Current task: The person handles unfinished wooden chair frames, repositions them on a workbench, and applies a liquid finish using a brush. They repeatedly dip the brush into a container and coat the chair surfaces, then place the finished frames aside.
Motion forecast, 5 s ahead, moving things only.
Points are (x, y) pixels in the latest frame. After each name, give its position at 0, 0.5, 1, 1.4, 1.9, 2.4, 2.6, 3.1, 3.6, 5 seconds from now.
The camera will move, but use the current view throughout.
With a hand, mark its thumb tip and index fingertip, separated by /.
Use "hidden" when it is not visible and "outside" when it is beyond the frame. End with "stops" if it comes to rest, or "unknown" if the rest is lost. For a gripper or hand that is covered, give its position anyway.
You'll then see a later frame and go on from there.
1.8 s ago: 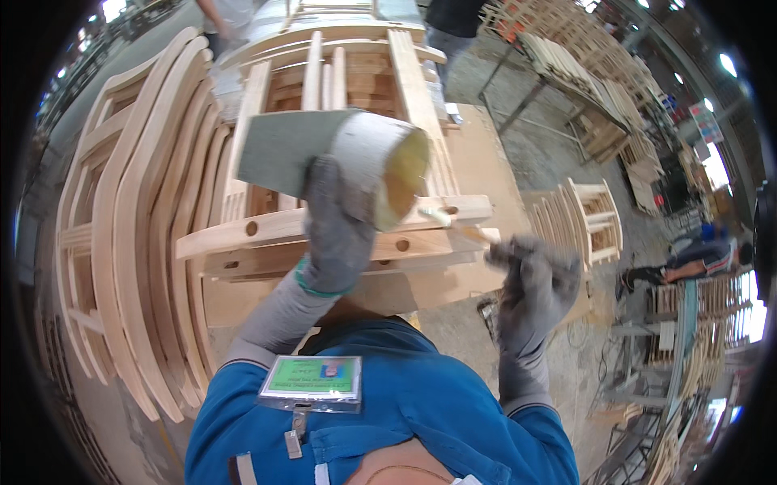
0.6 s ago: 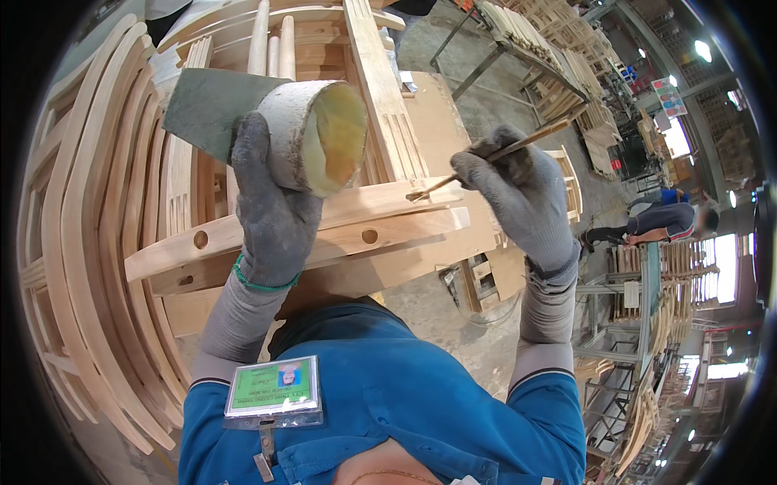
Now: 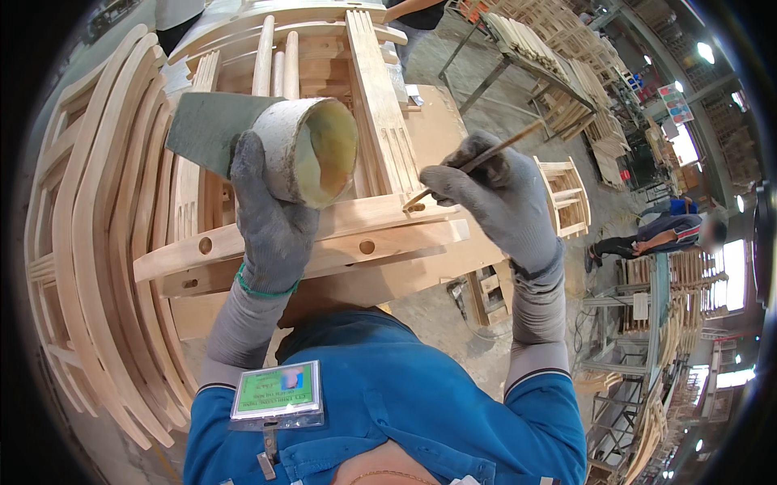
white glue cup: (306, 152) (297, 149) (176, 360) outside hidden (105, 455) (98, 442) hidden hidden hidden
thin wooden glue brush: (475, 162) (495, 177) (311, 287) outside outside (77, 415) (71, 393) (81, 402) (88, 406) hidden
gray-green flat sheet: (212, 127) (205, 149) (118, 385) outside hidden hidden hidden hidden hidden hidden
left hand: (292, 182)/(255, 130) (249, 168)/(250, 124) (204, 357)/(134, 364) outside unknown
right hand: (435, 179)/(451, 179) (517, 166)/(515, 159) (340, 284)/(350, 275) outside outside unknown

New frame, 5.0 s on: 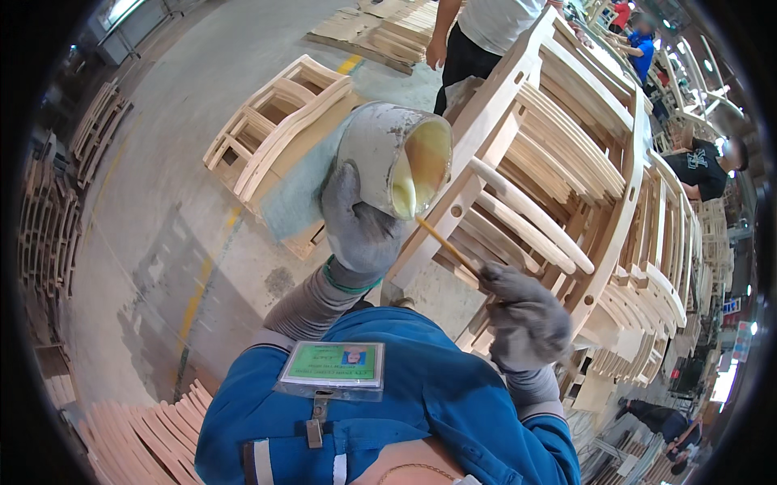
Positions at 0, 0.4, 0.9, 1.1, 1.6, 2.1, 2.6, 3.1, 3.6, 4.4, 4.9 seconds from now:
white glue cup: (396, 160) (385, 157) (329, 166) (326, 166) (331, 166) (415, 160) (444, 150) (426, 137) (367, 136) (367, 126) (405, 109)
thin wooden glue brush: (480, 274) (486, 250) (476, 134) (472, 141) (478, 137) (545, 189) (523, 250) (545, 169) (562, 58) (560, 54) (580, 80)
gray-green flat sheet: (297, 196) (296, 176) (253, 190) (251, 191) (254, 188) (320, 153) (333, 151) (335, 132) (292, 135) (294, 120) (321, 100)
left hand: (381, 213)/(349, 158) (396, 211)/(339, 150) (349, 200)/(285, 163) (346, 200)/(283, 161) (345, 200)/(286, 160) (405, 200)/(357, 132) (420, 166)/(403, 113) (435, 177)/(383, 115) (319, 131)/(345, 112) (357, 132)/(342, 108) (422, 152)/(373, 84)
right hand: (495, 310)/(502, 295) (514, 251)/(518, 241) (456, 150)/(461, 144) (450, 153)/(455, 148) (451, 150)/(462, 152) (543, 185)/(554, 174) (532, 282)/(542, 263) (576, 167)/(570, 156) (561, 48)/(557, 53) (547, 56)/(544, 56) (569, 86)/(564, 78)

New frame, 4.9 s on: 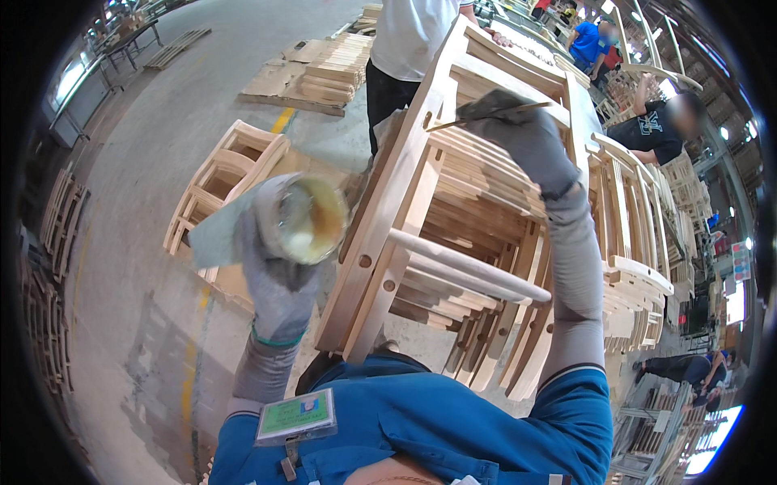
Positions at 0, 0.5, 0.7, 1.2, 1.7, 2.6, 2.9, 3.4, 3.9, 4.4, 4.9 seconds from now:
white glue cup: (300, 218) (382, 249) (402, 258) (437, 248) (362, 219) (317, 218) (312, 220) (304, 222) (348, 272) (438, 387) (604, 446)
thin wooden glue brush: (488, 115) (456, 348) (483, 362) (520, 300) (619, 178) (603, 169) (605, 171) (590, 237) (632, 342) (595, 481) outside
gray-green flat sheet: (220, 236) (282, 287) (290, 280) (344, 247) (285, 214) (246, 221) (238, 225) (232, 225) (273, 247) (373, 396) (591, 428)
left hand: (330, 255)/(262, 203) (300, 256)/(351, 203) (302, 263)/(373, 208) (377, 261)/(396, 219) (313, 212)/(342, 184) (297, 221)/(280, 199) (297, 229)/(276, 202) (278, 222)/(271, 202) (297, 247)/(342, 228) (430, 404)/(421, 352) (590, 460)/(610, 423)
right hand: (476, 127)/(470, 118) (473, 382)/(472, 338) (485, 399)/(488, 376) (544, 324)/(545, 310) (611, 170)/(615, 177) (593, 166)/(601, 165) (594, 168)/(601, 168) (591, 245)/(586, 244) (631, 342)/(636, 339) (598, 479)/(602, 476) outside

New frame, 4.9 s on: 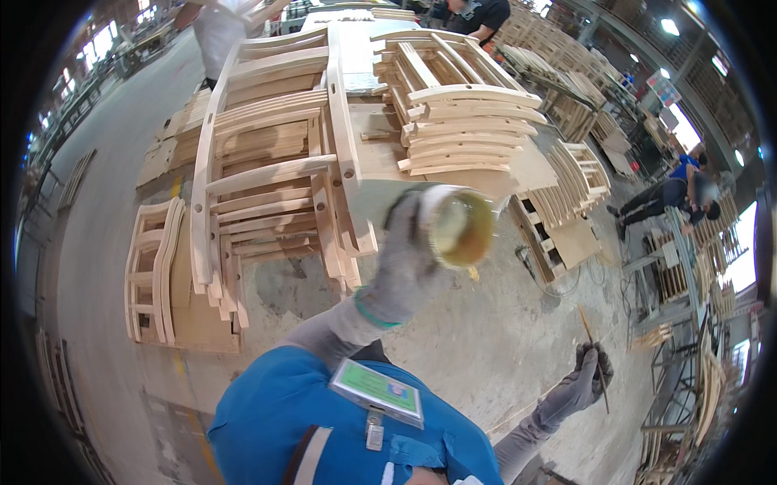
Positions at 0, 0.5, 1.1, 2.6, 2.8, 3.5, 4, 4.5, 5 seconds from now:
white glue cup: (455, 226) (521, 127) (420, 100) (460, 69) (464, 68) (476, 70) (460, 70) (449, 69) (459, 68)
thin wooden glue brush: (595, 355) (607, 255) hidden (516, 75) (517, 77) (524, 91) (543, 93) (528, 86) (529, 86)
gray-green flat sheet: (382, 204) (470, 114) (392, 97) (427, 67) (432, 64) (439, 64) (433, 59) (427, 58) (436, 52)
left hand: (452, 255)/(424, 190) (530, 149)/(498, 111) (401, 96)/(408, 88) (437, 63)/(444, 62) (439, 60)/(448, 57) (449, 61)/(458, 60) (442, 59)/(447, 57) (434, 57)/(437, 56) (442, 55)/(454, 57)
right hand: (596, 354)/(599, 350) (609, 251)/(611, 246) (568, 125)/(570, 119) (503, 77)/(508, 70) (505, 79)/(509, 72) (519, 94)/(525, 88) (543, 85)/(542, 91) (523, 87)/(523, 89) (523, 88)/(525, 90)

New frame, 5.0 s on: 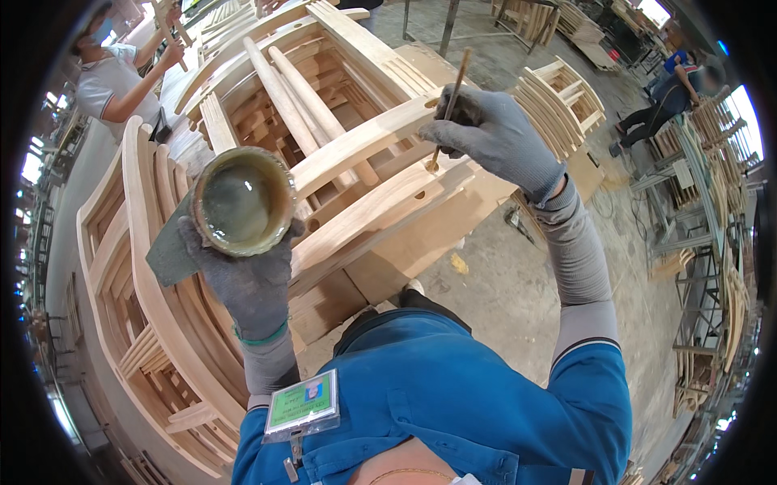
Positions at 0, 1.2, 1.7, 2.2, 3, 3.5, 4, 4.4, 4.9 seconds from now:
white glue cup: (244, 201) (255, 168) (150, 243) (150, 269) (155, 237) (178, 218) (176, 222) (153, 219) (133, 228)
thin wooden glue brush: (450, 108) (351, 221) outside outside outside (261, 189) (283, 207) (254, 259) (173, 148)
gray-green flat sheet: (170, 251) (199, 246) (135, 302) (140, 323) (140, 297) (155, 306) (151, 319) (139, 317) (130, 297)
left hand: (189, 230)/(221, 181) (196, 220)/(216, 176) (135, 287)/(131, 253) (137, 303)/(136, 279) (139, 279)/(138, 251) (145, 289)/(150, 229) (141, 307)/(140, 233) (132, 300)/(127, 234) (147, 254)/(121, 250)
right hand: (434, 129)/(442, 119) (371, 242)/(370, 215) outside (286, 2)/outside outside (234, 219)/(225, 196) (269, 232)/(263, 197) (303, 293)/(293, 284) (178, 129)/(182, 118)

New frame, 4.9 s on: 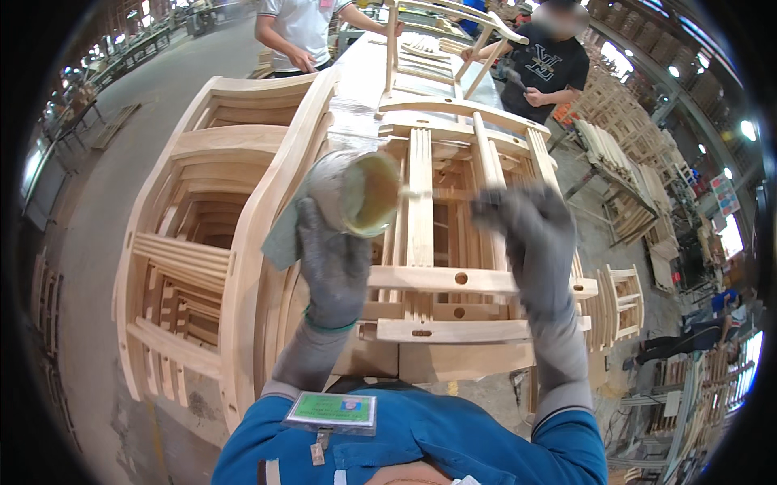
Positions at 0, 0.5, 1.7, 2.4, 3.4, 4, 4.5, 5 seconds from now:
white glue cup: (356, 192) (316, 219) (316, 223) (322, 210) (431, 249) (468, 246) (475, 242) (438, 228)
thin wooden glue brush: (480, 198) (468, 99) (444, 91) (466, 96) (526, 349) (570, 349) (553, 346) (510, 341)
gray-green flat sheet: (283, 236) (262, 248) (263, 255) (263, 241) (323, 274) (348, 295) (349, 304) (330, 287)
left hand: (352, 229)/(312, 188) (275, 228)/(292, 216) (274, 234)/(296, 221) (280, 223)/(298, 207) (335, 265)/(385, 213) (366, 277)/(417, 213) (359, 289)/(416, 211) (343, 274)/(388, 215)
right hand: (512, 202)/(503, 187) (459, 91)/(462, 96) (436, 88)/(442, 91) (473, 93)/(468, 96) (495, 345)/(519, 332) (538, 333)/(573, 324) (530, 353)/(556, 346) (513, 351)/(531, 340)

